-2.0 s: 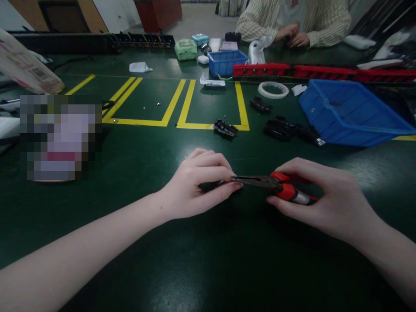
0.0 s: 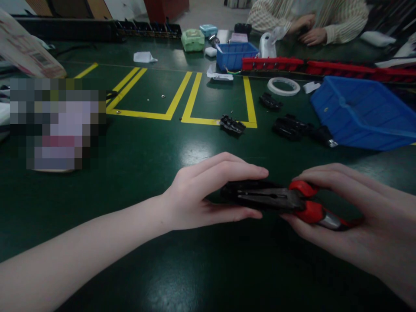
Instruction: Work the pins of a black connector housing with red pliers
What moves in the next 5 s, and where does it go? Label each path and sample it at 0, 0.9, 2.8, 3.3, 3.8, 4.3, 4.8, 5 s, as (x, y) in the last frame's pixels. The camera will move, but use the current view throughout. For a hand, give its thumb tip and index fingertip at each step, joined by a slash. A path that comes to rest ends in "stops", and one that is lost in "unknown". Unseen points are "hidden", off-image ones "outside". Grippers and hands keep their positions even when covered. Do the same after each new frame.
red-handled needle-nose pliers: (300, 203) (304, 200) (303, 204) (315, 196) (328, 200) (326, 194) (290, 176) (288, 175)
black connector housing: (244, 192) (247, 196) (260, 201) (260, 205) (261, 209) (255, 189) (234, 181) (233, 182)
left hand: (260, 220)/(273, 182) (257, 209)/(270, 193) (244, 214)/(257, 206) unknown
right hand: (294, 209)/(295, 185) (290, 203)/(303, 183) (309, 201)/(307, 188) (308, 196)/(317, 177) (310, 203)/(323, 176) (308, 192)/(321, 168) (283, 186)/(290, 163) (283, 183)/(289, 162)

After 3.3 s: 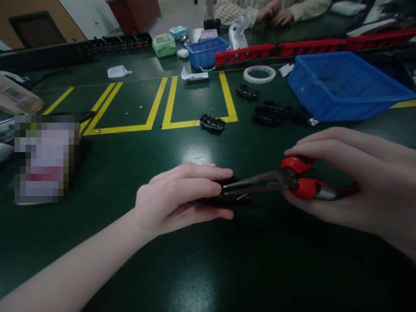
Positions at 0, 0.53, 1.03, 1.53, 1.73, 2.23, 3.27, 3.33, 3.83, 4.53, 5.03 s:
red-handled needle-nose pliers: (292, 179) (303, 181) (301, 175) (272, 162) (270, 162) (286, 169) (285, 166) (285, 166) (292, 160) (270, 177) (263, 180)
black connector housing: (236, 198) (237, 203) (230, 184) (218, 179) (217, 179) (217, 180) (215, 181) (215, 181) (215, 180) (219, 185) (221, 183)
right hand: (286, 180)/(291, 160) (288, 187)/(295, 158) (286, 176)/(293, 150) (267, 174)/(270, 150) (267, 171)/(269, 149) (287, 177)/(285, 156) (285, 172)/(291, 162) (285, 172)/(291, 160) (290, 167)/(294, 150) (269, 184)/(269, 163) (264, 189)/(267, 168)

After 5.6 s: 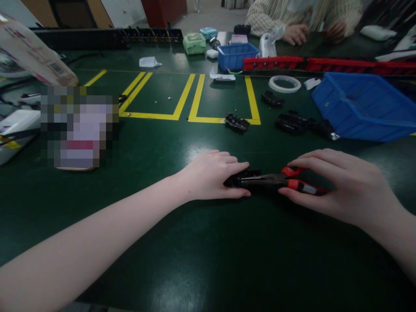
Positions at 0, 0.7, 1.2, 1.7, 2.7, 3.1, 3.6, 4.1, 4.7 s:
red-handled needle-nose pliers: (286, 180) (287, 181) (284, 184) (285, 185) (295, 162) (288, 181) (279, 184) stops
left hand: (248, 195)/(248, 169) (248, 194)/(248, 169) (250, 212)/(268, 153) (245, 221)/(262, 176) (253, 207)/(262, 160) (254, 220)/(243, 172) (252, 218)/(244, 174) (254, 214)/(245, 174) (256, 210)/(244, 175)
right hand: (286, 189)/(291, 171) (286, 190)/(290, 173) (283, 194)/(286, 177) (282, 195)/(285, 177) (290, 167)/(298, 143) (287, 177)/(277, 167) (265, 198)/(273, 174) (264, 193)/(276, 178) (263, 192)/(278, 181)

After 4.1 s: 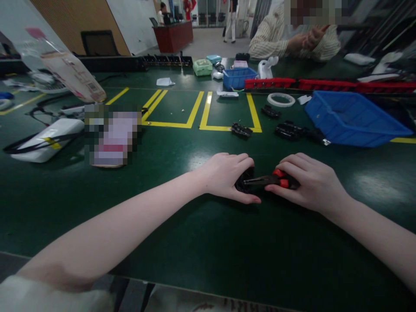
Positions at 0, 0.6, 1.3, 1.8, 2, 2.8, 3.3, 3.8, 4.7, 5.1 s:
red-handled needle-nose pliers: (278, 179) (279, 178) (278, 179) (279, 180) (278, 179) (283, 176) (281, 181) (281, 179) (291, 160) (289, 157)
black connector housing: (244, 180) (243, 178) (244, 179) (245, 179) (247, 178) (246, 181) (249, 184) (249, 183) (250, 177) (249, 173)
left hand: (260, 204)/(250, 172) (262, 200)/(249, 173) (261, 202)/(253, 172) (259, 207)/(257, 171) (259, 204)/(260, 165) (261, 206)/(266, 173) (257, 203)/(268, 176) (258, 203)/(264, 183) (257, 191)/(264, 175) (258, 185)/(265, 169)
right hand: (268, 188)/(278, 176) (266, 186)/(279, 178) (267, 186)/(279, 180) (268, 186)/(279, 178) (266, 185)/(278, 181) (273, 182)/(279, 168) (286, 173)/(279, 175) (283, 169)/(282, 172) (292, 162)/(293, 148) (297, 167)/(303, 151)

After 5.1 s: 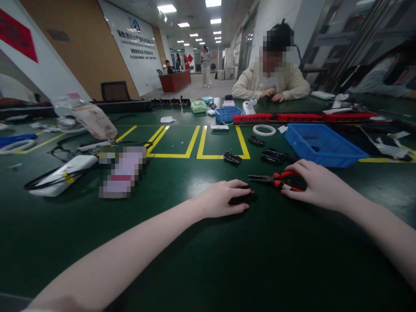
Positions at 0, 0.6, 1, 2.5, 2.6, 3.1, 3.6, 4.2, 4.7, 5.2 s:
red-handled needle-nose pliers: (275, 180) (291, 167) (287, 188) (287, 222) (288, 221) (287, 219) stops
black connector housing: (240, 198) (239, 201) (245, 208) (250, 213) stops
left hand: (248, 209)/(254, 193) (246, 214)/(251, 193) (256, 222)/(259, 197) (264, 227)/(246, 213) (264, 227)/(243, 214) (263, 227)/(243, 213) stops
right hand: (283, 189)/(285, 175) (284, 181)/(294, 162) (288, 197)/(292, 176) (296, 232)/(290, 210) (296, 232)/(292, 211) (295, 232)/(288, 209) (296, 232)/(289, 209) (297, 232)/(291, 211) stops

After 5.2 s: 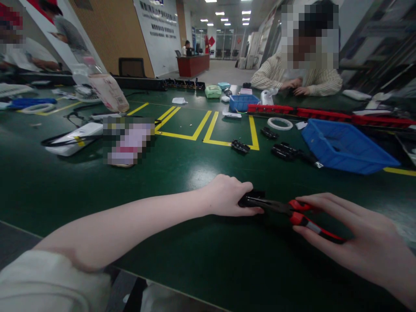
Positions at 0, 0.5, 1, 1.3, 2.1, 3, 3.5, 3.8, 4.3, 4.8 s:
red-handled needle-nose pliers: (292, 211) (289, 212) (289, 213) (289, 211) (285, 208) (288, 208) (287, 210) (286, 209) (289, 204) (298, 204)
left hand: (261, 214)/(243, 199) (261, 214)/(243, 198) (261, 214)/(246, 196) (260, 213)/(245, 195) (259, 210)/(244, 196) (259, 211)/(244, 197) (261, 212)/(243, 197) (258, 209)/(246, 192) (259, 210)/(246, 196) (264, 213)/(252, 200)
right hand: (301, 226)/(299, 204) (300, 227)/(297, 205) (298, 230)/(297, 206) (296, 227)/(294, 204) (290, 221)/(287, 200) (295, 221)/(293, 199) (294, 225)/(293, 202) (293, 223)/(290, 203) (295, 218)/(294, 197) (300, 215)/(299, 193)

